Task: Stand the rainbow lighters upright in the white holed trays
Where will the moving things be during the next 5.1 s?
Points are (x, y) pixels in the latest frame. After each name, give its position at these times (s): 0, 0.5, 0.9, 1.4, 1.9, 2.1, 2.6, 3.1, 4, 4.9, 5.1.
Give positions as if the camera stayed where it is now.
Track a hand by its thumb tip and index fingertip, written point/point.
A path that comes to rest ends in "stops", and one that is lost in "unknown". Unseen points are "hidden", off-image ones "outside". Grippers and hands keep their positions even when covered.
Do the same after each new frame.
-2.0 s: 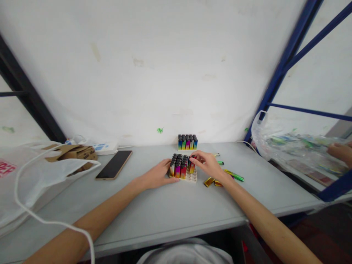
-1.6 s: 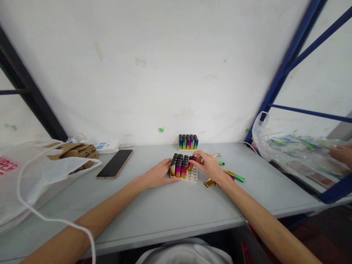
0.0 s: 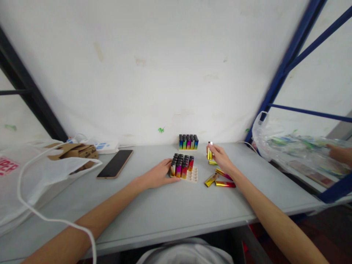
silver and gold lighter: (210, 150) (206, 152) (204, 152) (205, 151) (194, 166) (192, 166) stops
silver and gold lighter: (211, 180) (211, 180) (211, 180) (211, 180) (211, 180) (211, 180) (211, 180) (211, 180) (203, 171) stops
red and gold lighter: (225, 184) (225, 184) (225, 184) (225, 184) (225, 184) (225, 184) (225, 184) (222, 184) (215, 176) stops
green and gold lighter: (236, 176) (236, 176) (236, 176) (236, 176) (236, 176) (236, 176) (236, 176) (232, 175) (225, 173) (224, 170) (224, 170)
right hand: (208, 145)/(206, 152) (200, 150)/(208, 160) (199, 151)/(207, 160) (199, 150)/(204, 158) (190, 162)/(190, 162) (190, 163)/(189, 161) (191, 160)/(190, 157) (219, 186)/(212, 173) (224, 167)/(221, 165) (228, 176)/(226, 177) (227, 176)/(224, 175)

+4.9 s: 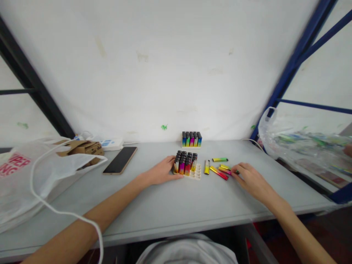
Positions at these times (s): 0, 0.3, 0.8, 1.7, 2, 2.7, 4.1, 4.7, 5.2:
magenta and gold lighter: (228, 172) (229, 171) (220, 146) (208, 154) (208, 155) (207, 155) (193, 167) stops
green and gold lighter: (220, 160) (220, 160) (220, 160) (220, 160) (220, 160) (220, 160) hidden (217, 151) (215, 152)
right hand: (232, 174)/(230, 175) (231, 174)/(228, 173) (223, 141)/(220, 144) (201, 152)/(208, 161) (201, 152)/(207, 161) (200, 153)/(202, 160) unknown

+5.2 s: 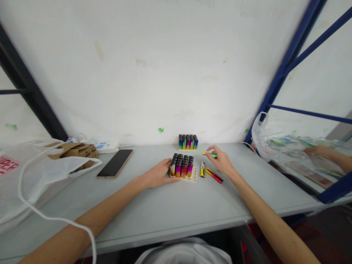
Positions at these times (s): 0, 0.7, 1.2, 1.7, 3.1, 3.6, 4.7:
green and gold lighter: (211, 155) (204, 158) (204, 160) hidden (189, 172) stops
silver and gold lighter: (202, 169) (202, 169) (202, 169) (202, 169) (202, 169) (202, 167) (205, 159)
right hand: (205, 153)/(206, 153) (201, 151)/(205, 164) (202, 153)/(205, 165) unknown

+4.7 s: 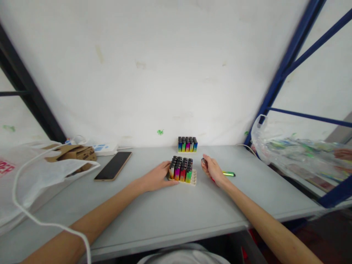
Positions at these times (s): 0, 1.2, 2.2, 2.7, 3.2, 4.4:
silver and gold lighter: (204, 162) (196, 165) stops
red and gold lighter: (213, 180) (213, 180) (211, 163) (203, 154) (210, 155) (204, 156)
right hand: (202, 154)/(206, 169) (195, 162)/(196, 161) (208, 165)/(206, 164) (201, 150)/(201, 152) (203, 150)/(207, 161) (200, 155)/(199, 159)

